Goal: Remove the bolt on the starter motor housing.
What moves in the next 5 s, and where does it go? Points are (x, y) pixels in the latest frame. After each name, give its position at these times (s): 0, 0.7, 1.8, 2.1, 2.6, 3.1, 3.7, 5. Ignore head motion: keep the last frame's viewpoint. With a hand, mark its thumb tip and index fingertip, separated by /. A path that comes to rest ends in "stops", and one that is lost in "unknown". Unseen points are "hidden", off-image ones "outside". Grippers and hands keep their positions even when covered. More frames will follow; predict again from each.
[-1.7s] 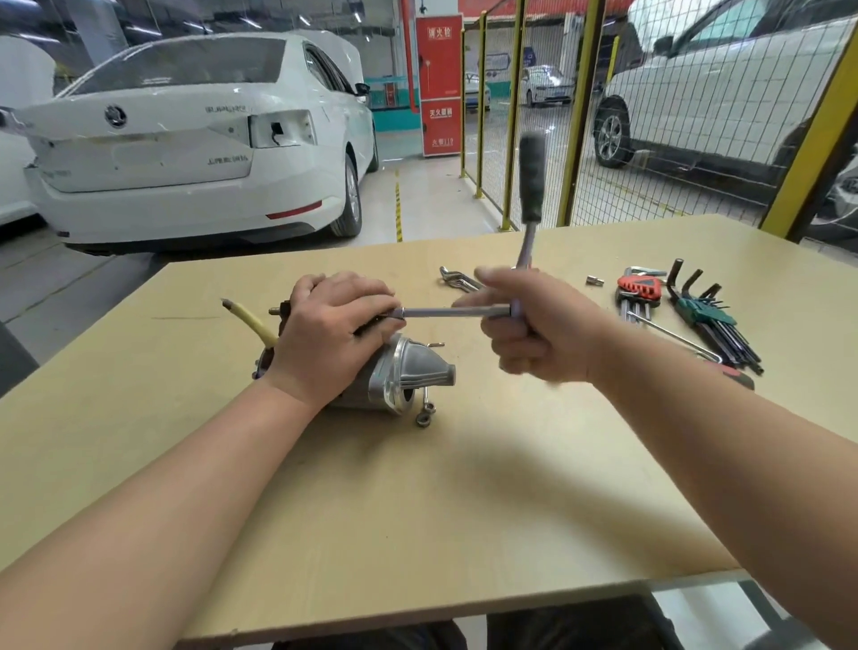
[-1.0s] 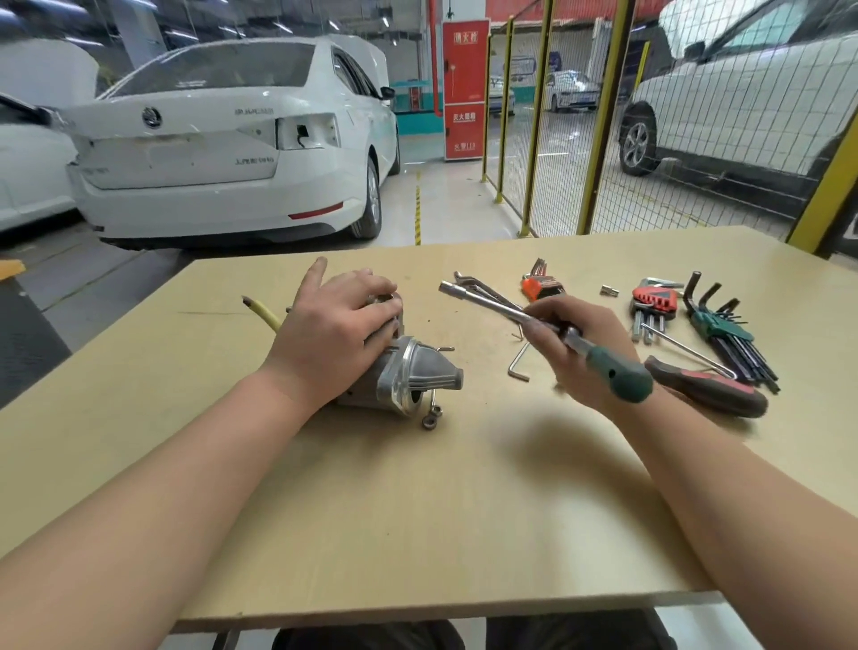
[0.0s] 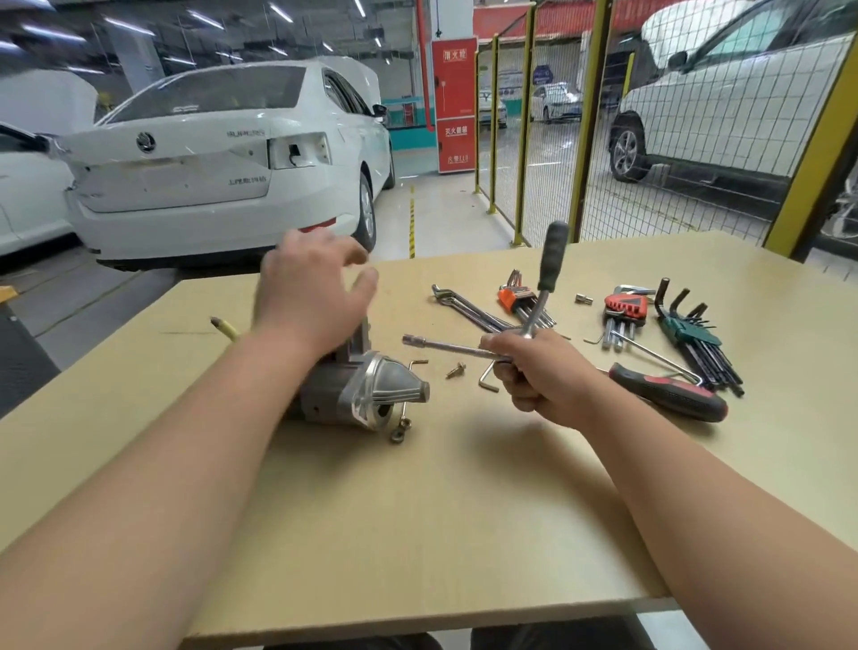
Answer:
ratchet wrench with green handle and extension: (536, 311) (492, 305) (487, 293) (485, 290) (488, 288) (484, 271) (486, 397) (496, 282)
cylindrical solenoid switch: (298, 343) (281, 372) hidden hidden hidden hidden hidden (281, 370)
left hand: (378, 263)/(365, 260) (357, 377)/(311, 355) (358, 363)/(361, 334) (359, 363)/(362, 341) (362, 360)/(361, 342) (362, 358)/(362, 344) (363, 359)/(359, 345) (363, 355)/(371, 335)
right hand: (483, 344)/(495, 352) (455, 353)/(466, 349) (446, 339)/(453, 352) (443, 335)/(448, 331) (450, 272)/(460, 310) (454, 272)/(454, 298) (449, 369)/(442, 341) (451, 301)/(443, 338)

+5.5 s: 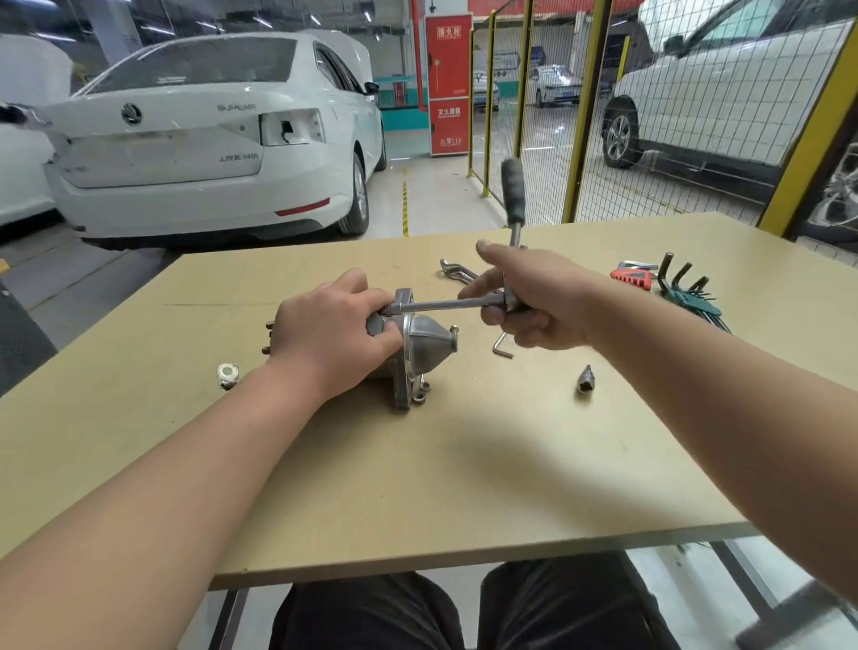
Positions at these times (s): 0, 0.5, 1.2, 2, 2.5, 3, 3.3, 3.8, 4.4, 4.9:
ratchet wrench with green handle and extension: (515, 245) (522, 246) (531, 342) (526, 261) (529, 258) (525, 270) (522, 357) (517, 381) (522, 355) (522, 367)
cylindrical solenoid switch: (308, 335) (312, 331) (315, 327) (316, 327) (316, 328) (317, 326) stops
left hand: (390, 320)/(389, 308) (397, 314)/(401, 300) (395, 313)/(399, 299) (399, 311)/(397, 299) (395, 312)/(399, 300) (398, 312)/(398, 301) (402, 308)/(403, 298) stops
right hand: (474, 250)/(460, 300) (474, 275)/(461, 298) (481, 307)/(454, 289) (476, 285)/(466, 294) (477, 292)/(467, 306) (477, 295)/(460, 292) (486, 314)/(456, 298) (497, 333)/(471, 325) (489, 311)/(457, 300) (484, 334)/(458, 319)

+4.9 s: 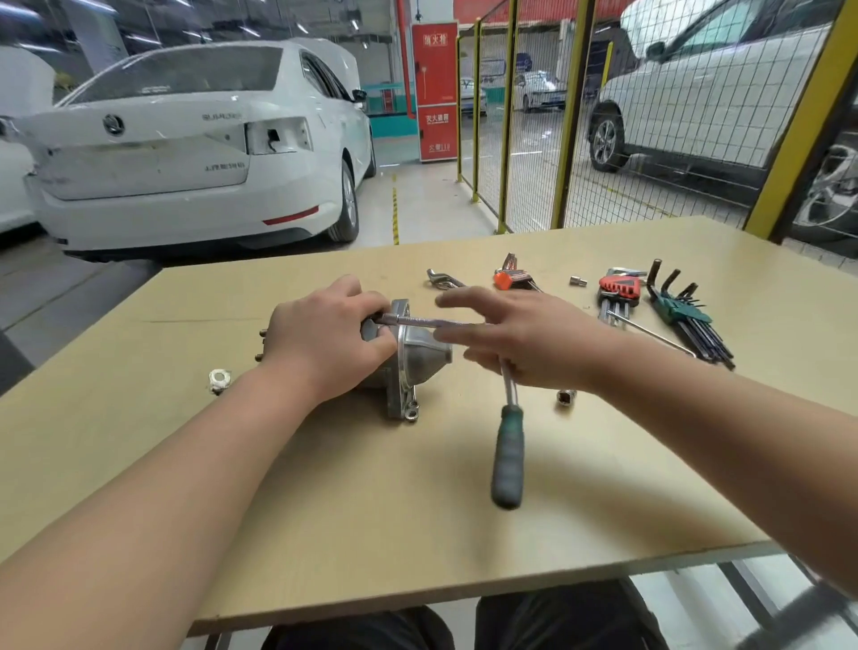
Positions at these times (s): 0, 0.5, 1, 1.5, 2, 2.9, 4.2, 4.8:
ratchet wrench with green handle and extension: (509, 385) (503, 397) (501, 391) (505, 379) (553, 286) (514, 264) (513, 282) (513, 355)
left hand: (383, 323)/(386, 313) (388, 325)/(391, 309) (386, 325)/(384, 313) (386, 328)/(381, 314) (388, 328)/(381, 294) (387, 322)/(398, 305) (418, 314)/(395, 312) (412, 323)/(401, 306)
right hand: (470, 351)/(443, 336) (485, 349)/(449, 350) (475, 342)/(441, 339) (474, 340)/(437, 327) (491, 306)/(474, 311) (472, 289)/(471, 304) (490, 312)/(482, 298) (488, 334)/(466, 301)

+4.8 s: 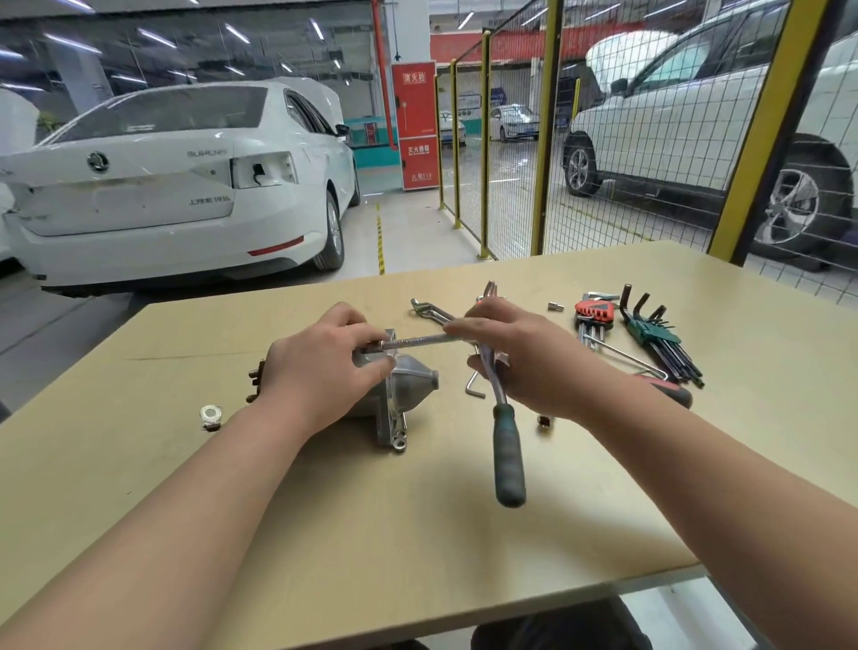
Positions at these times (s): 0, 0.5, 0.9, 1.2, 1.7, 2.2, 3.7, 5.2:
ratchet wrench with green handle and extension: (495, 382) (500, 383) (499, 351) (511, 310) (495, 357) (482, 358) stops
starter motor with yellow cable: (362, 394) (368, 392) (368, 392) (368, 392) (362, 386) (358, 386) (357, 395) (297, 385)
cylindrical solenoid switch: (291, 378) (296, 378) (295, 382) (294, 382) (301, 367) hidden (303, 368) (194, 424)
left hand: (397, 354)/(385, 338) (393, 354)/(383, 344) (387, 357)/(373, 344) (389, 355)/(371, 326) (379, 365)/(332, 341) (375, 349)/(343, 331) (384, 372)/(323, 361) (124, 350)/(181, 371)
right hand: (470, 362)/(447, 331) (478, 360)/(447, 323) (473, 356)/(459, 342) (484, 330)/(478, 355) (483, 350)/(503, 383) (369, 328)/(377, 359) (392, 439)/(431, 466) (303, 372)/(316, 347)

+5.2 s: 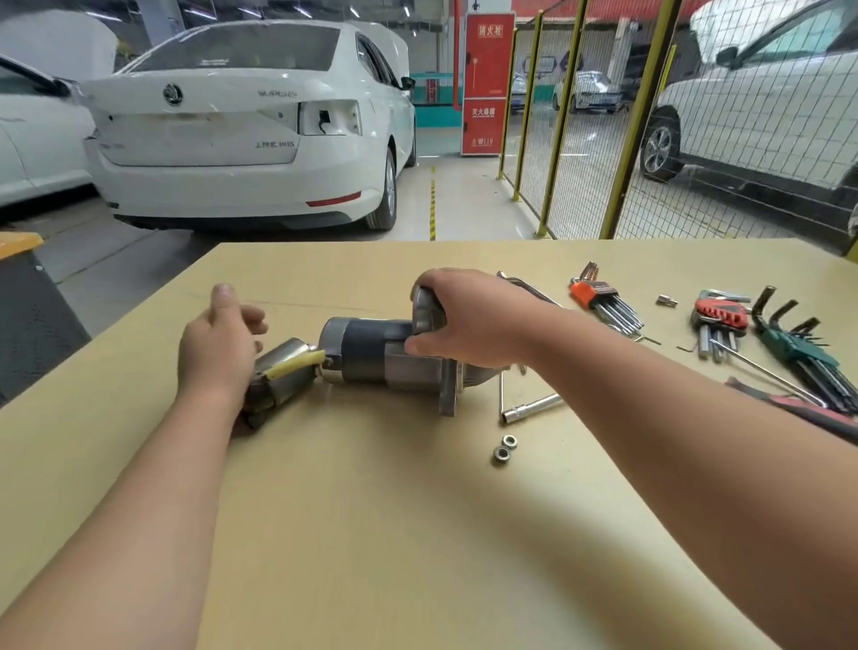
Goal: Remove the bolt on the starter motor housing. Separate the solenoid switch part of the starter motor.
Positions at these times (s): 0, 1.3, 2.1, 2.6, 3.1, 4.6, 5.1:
ratchet wrench with green handle and extension: (536, 399) (536, 399) (536, 399) (611, 347) (663, 302) (655, 342) (604, 352)
starter motor with yellow cable: (399, 355) (403, 358) (396, 366) (435, 372) (428, 371) (363, 360) (366, 356)
left hand: (216, 289)/(266, 318) (377, 337)/(345, 355) (432, 339)/(353, 324) (495, 365)/(487, 351) (596, 494)/(586, 394) (461, 404)/(435, 327) (463, 404)/(446, 318)
right hand: (404, 340)/(417, 313) (557, 347)/(534, 340) (553, 387)/(528, 364) (617, 362)/(621, 340) (643, 313)/(647, 335) (601, 374)/(609, 358) (555, 378)/(559, 375)

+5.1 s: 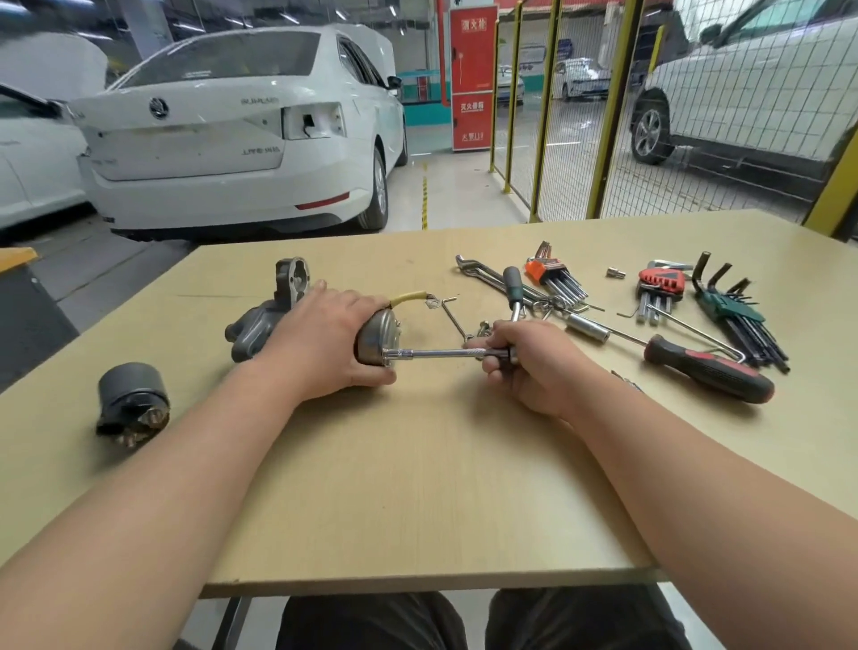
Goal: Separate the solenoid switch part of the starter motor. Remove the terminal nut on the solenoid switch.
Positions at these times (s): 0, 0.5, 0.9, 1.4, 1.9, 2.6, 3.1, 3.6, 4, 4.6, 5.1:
ratchet wrench with green handle and extension: (516, 314) (498, 320) (490, 314) (502, 283) (502, 264) (514, 287) (512, 298) (483, 318) (498, 319) (504, 286) (499, 293)
starter motor with yellow cable: (316, 335) (317, 337) (327, 332) (327, 322) (331, 312) (328, 328) (324, 330) (280, 349) (280, 349) (280, 349) (297, 340)
cylindrical solenoid switch: (133, 402) (181, 363) (200, 361) (228, 359) (228, 359) (228, 359) (228, 359) (228, 359) (34, 442) (396, 317) (432, 300)
left hand: (401, 371)/(388, 296) (209, 344)/(182, 330) (343, 341)/(315, 277) (415, 344)/(389, 281) (425, 326)/(410, 292) (439, 345)/(417, 307) (421, 357)/(406, 299) (222, 353)/(210, 318) (76, 420)/(27, 437) (413, 294)/(392, 291) (346, 318)/(355, 310)
right hand: (488, 345)/(489, 340) (489, 348)/(488, 338) (481, 347)/(481, 342) (492, 301)/(489, 331) (488, 290)/(498, 317) (509, 299)/(515, 323) (502, 309)/(503, 347) (484, 319)/(489, 338) (486, 323)/(494, 343) (487, 325)/(497, 347) (498, 313)/(498, 343)

